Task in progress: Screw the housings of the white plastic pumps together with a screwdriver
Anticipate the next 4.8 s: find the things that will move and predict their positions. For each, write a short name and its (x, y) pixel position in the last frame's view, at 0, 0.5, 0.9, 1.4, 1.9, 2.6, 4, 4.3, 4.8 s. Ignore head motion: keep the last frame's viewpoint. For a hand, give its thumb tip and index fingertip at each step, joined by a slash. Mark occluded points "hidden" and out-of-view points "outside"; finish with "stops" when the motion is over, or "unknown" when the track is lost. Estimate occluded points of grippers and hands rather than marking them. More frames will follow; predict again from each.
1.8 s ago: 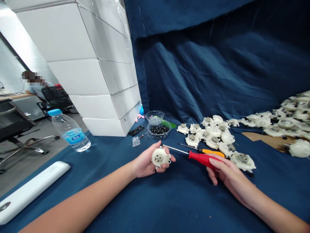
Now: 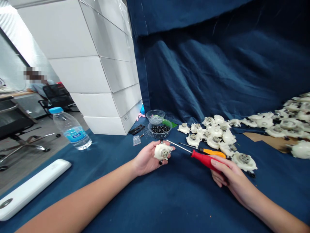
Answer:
left hand: (162, 141)/(169, 144) (163, 141)/(171, 144) (164, 141)/(171, 144) (163, 140)/(172, 144) (163, 140)/(172, 144) (163, 139)/(172, 144) (168, 149)/(169, 150) stops
right hand: (210, 160)/(203, 161) (208, 161)/(203, 162) (209, 161)/(202, 162) (208, 161)/(203, 161) (209, 161)/(204, 160) (209, 161)/(203, 161) (207, 161)/(202, 162) (204, 168)/(200, 160) (202, 168)/(201, 160)

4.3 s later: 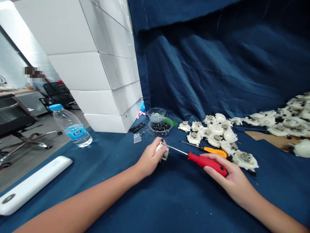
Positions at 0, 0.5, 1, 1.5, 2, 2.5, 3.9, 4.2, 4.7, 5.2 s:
left hand: (167, 146)/(168, 148) (169, 147)/(168, 148) (169, 147)/(168, 148) (169, 146)/(168, 148) (168, 147)/(168, 148) (167, 146)/(168, 149) (163, 139)/(165, 138) (163, 141)/(165, 141) (164, 142)/(162, 143) (164, 142)/(162, 143)
right hand: (205, 166)/(201, 158) (203, 166)/(202, 158) (206, 162)/(200, 159) (206, 164)/(200, 160) (206, 166)/(201, 159) (205, 168)/(201, 159) (204, 165)/(201, 159) (202, 169)/(199, 161) (204, 168)/(196, 163) (204, 169)/(196, 164)

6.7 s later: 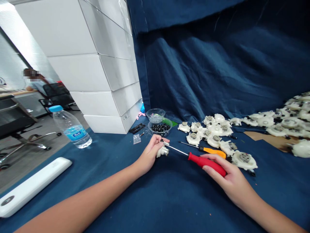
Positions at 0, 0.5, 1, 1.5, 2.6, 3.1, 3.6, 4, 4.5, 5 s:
white plastic pump: (162, 149) (162, 149) (163, 149) (167, 155) (163, 148) stops
left hand: (163, 142)/(161, 143) (163, 142)/(161, 143) (164, 141)/(161, 143) (174, 156)/(169, 150) (162, 141)/(165, 137) (163, 142)/(167, 136) (168, 148)/(168, 137) (168, 148)/(167, 138) (169, 150)/(168, 138) (167, 147)/(166, 143)
right hand: (204, 165)/(201, 159) (205, 167)/(202, 158) (207, 166)/(203, 156) (203, 166)/(201, 157) (206, 163)/(203, 158) (205, 165)/(203, 158) (203, 167)/(202, 160) (203, 165)/(201, 163) (205, 162)/(204, 171) (200, 170)/(201, 165)

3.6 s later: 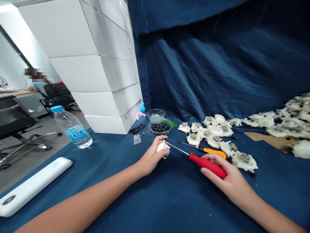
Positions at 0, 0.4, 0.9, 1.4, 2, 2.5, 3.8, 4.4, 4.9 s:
left hand: (168, 149)/(168, 138) (168, 149)/(168, 138) (169, 150)/(168, 139) (167, 147)/(166, 144) stops
right hand: (203, 167)/(202, 161) (203, 166)/(201, 164) (205, 162)/(204, 171) (200, 170)/(201, 166) (200, 172)/(200, 168) (200, 172)/(199, 168) (199, 174)/(201, 165) (202, 168)/(201, 168) (201, 167)/(200, 169)

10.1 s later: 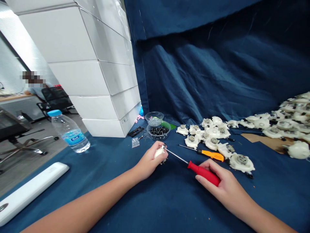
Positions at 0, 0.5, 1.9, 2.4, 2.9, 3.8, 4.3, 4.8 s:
right hand: (198, 174)/(200, 174) (199, 174)/(200, 173) (199, 174)/(203, 177) (198, 171)/(202, 177) (198, 173)/(201, 177) (199, 174)/(199, 166) stops

